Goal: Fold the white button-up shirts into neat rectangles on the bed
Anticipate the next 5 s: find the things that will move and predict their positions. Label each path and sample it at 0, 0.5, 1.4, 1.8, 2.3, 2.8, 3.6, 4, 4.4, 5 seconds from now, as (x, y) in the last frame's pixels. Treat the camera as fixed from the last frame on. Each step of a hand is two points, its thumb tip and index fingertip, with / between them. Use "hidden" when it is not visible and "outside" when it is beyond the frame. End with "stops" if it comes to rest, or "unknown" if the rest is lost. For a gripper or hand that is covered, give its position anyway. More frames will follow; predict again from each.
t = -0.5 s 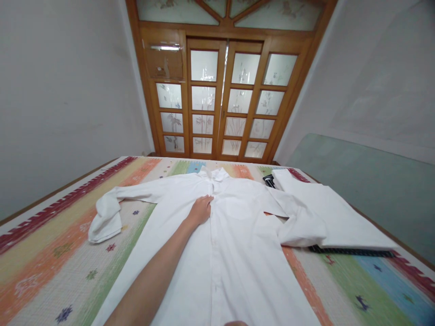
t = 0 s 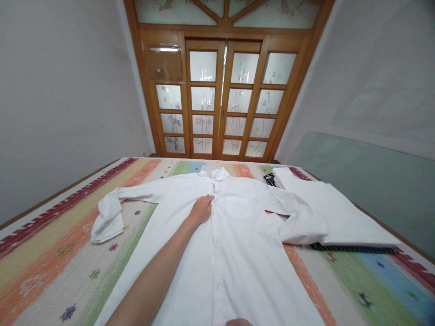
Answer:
white long-sleeved button-up shirt: (213, 238) (214, 238) (216, 238) (214, 234) (215, 231) (214, 234) (215, 232) (215, 229) (215, 231) (212, 226)
left hand: (208, 204)/(216, 198) (208, 204)/(215, 198) (210, 205)/(216, 201) (211, 205)/(215, 199) (212, 203)/(213, 196) (212, 204)/(214, 198) (213, 204)/(214, 199) (213, 204)/(215, 201) (213, 204)/(214, 198) (199, 180)/(199, 177)

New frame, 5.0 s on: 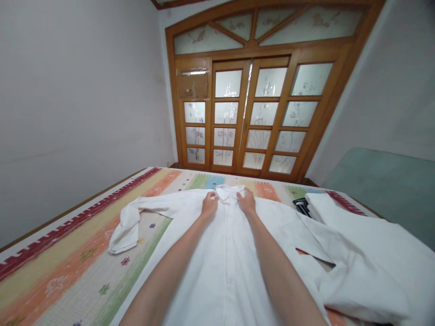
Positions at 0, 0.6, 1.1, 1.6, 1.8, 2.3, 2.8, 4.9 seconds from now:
left hand: (216, 198)/(216, 194) (219, 187)/(219, 188) (213, 186)/(214, 186) unknown
right hand: (239, 192)/(244, 187) (243, 190)/(244, 190) (252, 190)/(249, 194) (254, 191)/(251, 194) (255, 192)/(252, 193) (253, 189)/(256, 191) (256, 187)/(253, 192) unknown

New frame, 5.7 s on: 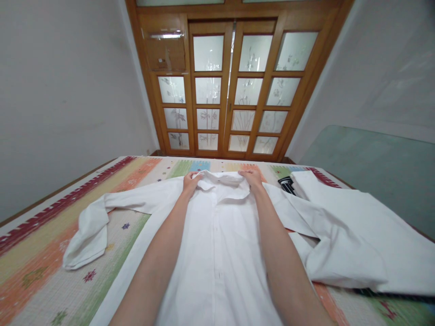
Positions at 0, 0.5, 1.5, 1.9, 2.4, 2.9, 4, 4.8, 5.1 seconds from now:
left hand: (202, 175)/(199, 174) (203, 175)/(199, 174) (200, 174)/(198, 177) (199, 175)/(198, 170) (203, 181)/(204, 174) (207, 184)/(208, 185) (206, 189)/(208, 188) (205, 188)/(202, 181) (204, 189)/(203, 181)
right hand: (239, 173)/(242, 174) (238, 177)/(242, 175) (240, 179)/(238, 179) (237, 177)/(239, 176) (230, 183)/(227, 179) (224, 182)/(221, 179) (221, 191)/(227, 184) (231, 186)/(230, 179) (225, 188)/(228, 176)

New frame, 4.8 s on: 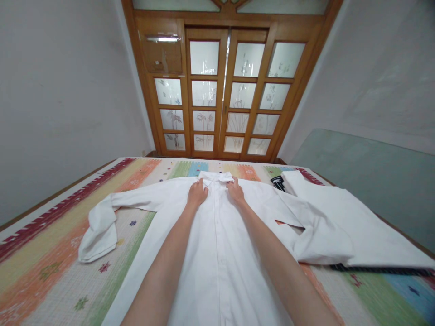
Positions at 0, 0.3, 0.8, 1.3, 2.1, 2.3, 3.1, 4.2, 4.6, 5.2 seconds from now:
left hand: (205, 188)/(202, 180) (204, 188)/(203, 181) (205, 189)/(207, 187) (206, 190)/(208, 185) (209, 189)/(208, 176) (209, 190)/(209, 177) (211, 183)/(213, 181) (212, 180)/(207, 177) (213, 178)/(213, 182) (213, 181)/(215, 182)
right hand: (228, 185)/(228, 178) (223, 187)/(225, 176) (224, 189)/(224, 178) (221, 191)/(224, 176) (226, 183)/(224, 183) (221, 184)/(218, 181) (219, 182)/(216, 182) stops

